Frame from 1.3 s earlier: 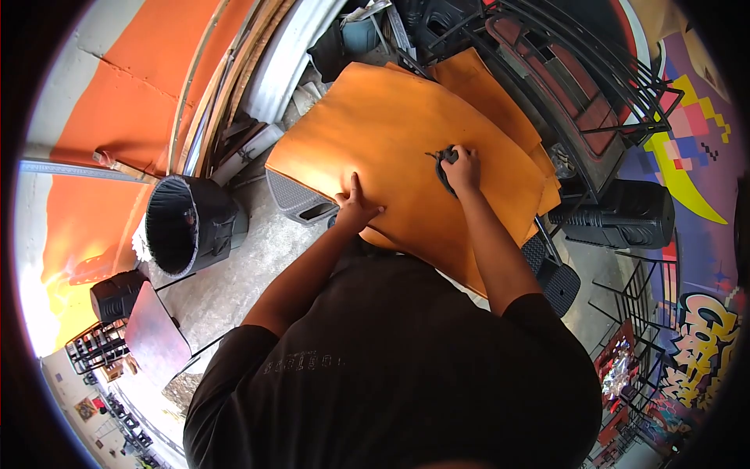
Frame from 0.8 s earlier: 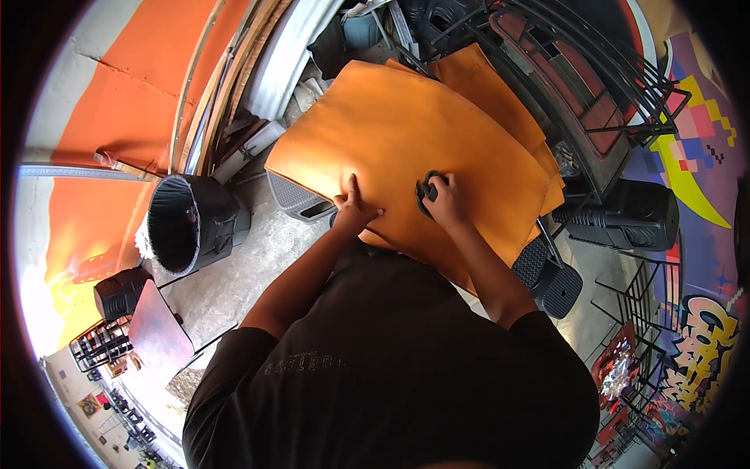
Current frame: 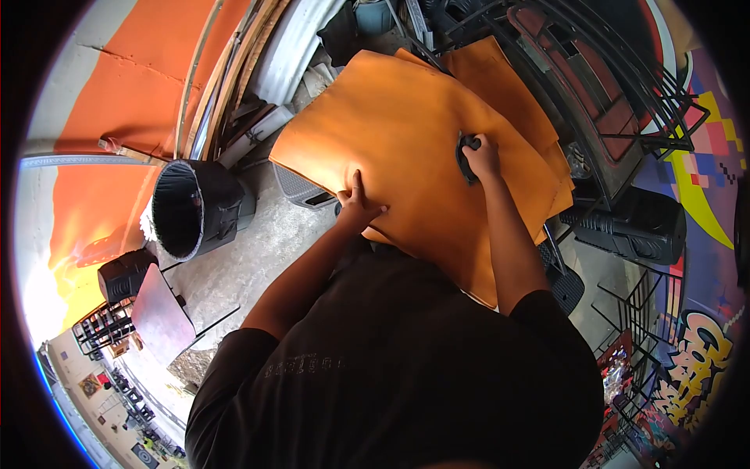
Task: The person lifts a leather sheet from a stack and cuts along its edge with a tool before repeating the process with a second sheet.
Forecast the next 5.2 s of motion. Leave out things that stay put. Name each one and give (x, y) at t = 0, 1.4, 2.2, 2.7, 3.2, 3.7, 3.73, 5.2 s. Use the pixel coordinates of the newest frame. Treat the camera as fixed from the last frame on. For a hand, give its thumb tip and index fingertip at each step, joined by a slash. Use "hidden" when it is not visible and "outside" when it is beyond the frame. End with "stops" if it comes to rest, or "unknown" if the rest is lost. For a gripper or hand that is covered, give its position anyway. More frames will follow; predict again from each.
black wadded cloth: (468, 155) (473, 152) (408, 224) (424, 212) (399, 222) (427, 198) (421, 198) (403, 181)
left hand: (384, 210)/(351, 171) (385, 210)/(353, 171) (379, 212)/(352, 169) (358, 203)/(349, 169) (339, 181)/(317, 184) (343, 175)/(333, 167) (343, 175)/(333, 167) (347, 177)/(342, 168)
right hand: (464, 147)/(474, 139) (469, 146)/(481, 137) (401, 236)/(412, 221) (420, 220)/(430, 205) (395, 237)/(398, 221) (423, 207)/(432, 193) (416, 209)/(424, 195) (403, 191)/(407, 179)

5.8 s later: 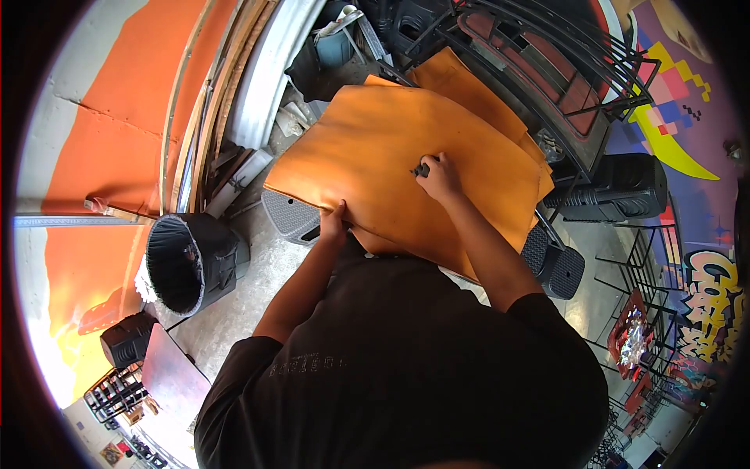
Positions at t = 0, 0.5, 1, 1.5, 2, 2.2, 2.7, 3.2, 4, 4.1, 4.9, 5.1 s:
orange leather sheet: (405, 164) (404, 161) (402, 161) (400, 162) (398, 162) (398, 160) (398, 158) (393, 158) (390, 161) (392, 163) (418, 168) (415, 168)
black wadded cloth: (423, 169) (437, 180) (416, 177) (436, 152) (439, 158) (441, 140) (438, 149) (444, 123) (446, 125) (445, 136) (456, 193) (426, 188)
left hand: (345, 201)/(335, 193) (344, 201)/(334, 193) (344, 201)/(335, 193) (344, 202)/(334, 194) (344, 203)/(334, 195) (344, 203)/(333, 194) (344, 202)/(337, 194) (344, 203)/(335, 193) (343, 202)/(335, 196) (344, 202)/(335, 196) (360, 202)/(337, 193) (361, 203)/(339, 192)
right hand: (420, 176)/(425, 165) (433, 182)/(437, 170) (414, 186)/(417, 173) (434, 148)/(441, 139) (436, 153)/(441, 144) (436, 134)/(442, 127) (436, 146)/(439, 136) (441, 115)/(446, 108) (439, 117)/(447, 111) (438, 128)/(444, 121) (450, 187)/(458, 178) (423, 192)/(430, 179)

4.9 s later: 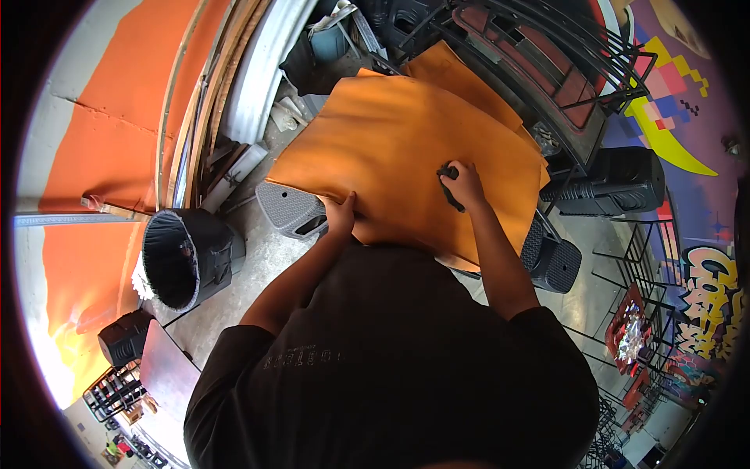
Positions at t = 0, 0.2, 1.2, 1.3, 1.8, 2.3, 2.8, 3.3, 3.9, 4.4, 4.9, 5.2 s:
orange leather sheet: (410, 158) (407, 158) (426, 146) (428, 151) (423, 158) (421, 155) (421, 153) (421, 152) (420, 147) (416, 144) stops
black wadded cloth: (449, 183) (418, 178) (454, 214) (457, 216) (420, 188) (434, 191) (415, 206) (402, 194) (426, 162) (443, 168) (415, 165) (441, 156)
left hand: (352, 193)/(329, 184) (352, 193)/(330, 183) (367, 171)/(365, 159) (366, 177)/(364, 167) (376, 194)/(373, 188) stops
right hand: (442, 177)/(451, 168) (414, 182)/(422, 169) (452, 208)/(462, 201) (455, 209)/(465, 202) (415, 194)/(423, 182) (431, 194)/(437, 183) (413, 214)/(415, 202) (401, 202)/(404, 189) (422, 162)/(427, 151) (438, 164)/(442, 154) (412, 166)/(417, 156) (438, 149)/(444, 141)

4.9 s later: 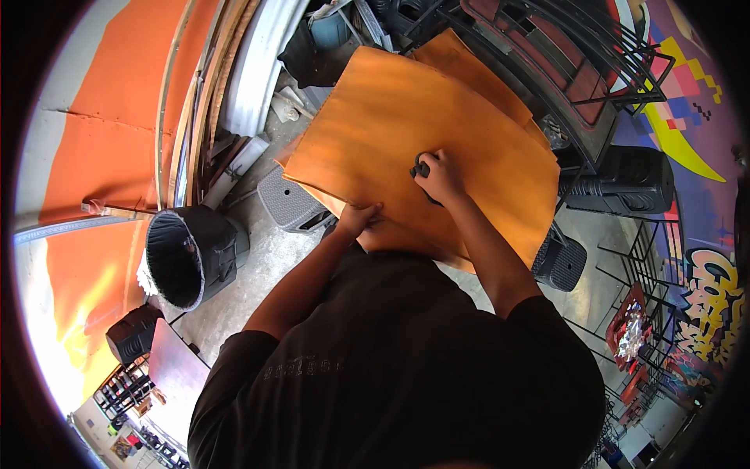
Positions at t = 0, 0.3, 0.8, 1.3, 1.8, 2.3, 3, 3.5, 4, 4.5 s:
orange leather sheet: (423, 148) (421, 145) (419, 144) (410, 138) (399, 138) (410, 142) (430, 155) (425, 153) stops
black wadded cloth: (422, 171) (450, 160) (440, 148) (453, 122) (459, 107) (456, 125) (431, 207) (395, 213) (423, 188) (416, 208)
right hand: (419, 172)/(424, 161) (446, 153)/(453, 144) (435, 142)/(440, 132) (447, 111)/(455, 107) (452, 92)/(460, 92) (454, 114)/(463, 107) (429, 213)/(434, 200) (395, 223)/(395, 208) (421, 194)/(425, 180) (414, 216)/(414, 203)

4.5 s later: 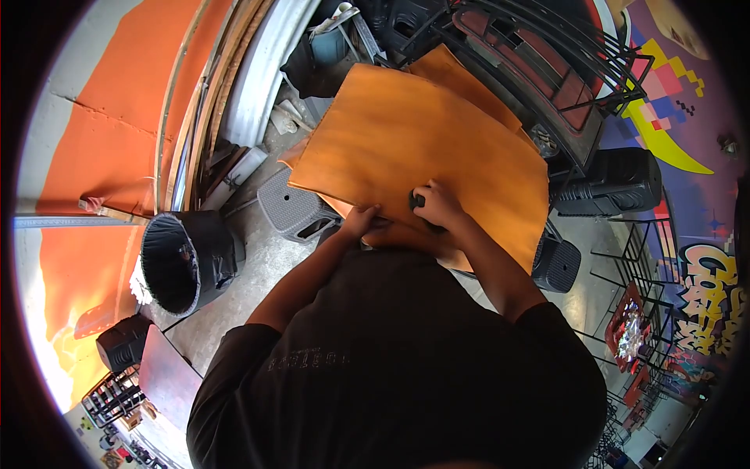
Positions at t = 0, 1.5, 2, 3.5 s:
orange leather sheet: (422, 155) (420, 152) (418, 150) (410, 173)
black wadded cloth: (417, 202) (435, 182) (400, 168) (422, 156)
left hand: (379, 205)/(385, 205) (379, 204)/(383, 201) (379, 205)/(382, 201) (367, 235)/(372, 237)
right hand: (415, 210)/(415, 197) (425, 178)/(428, 166) (402, 173)/(404, 162) (419, 150)/(424, 139)

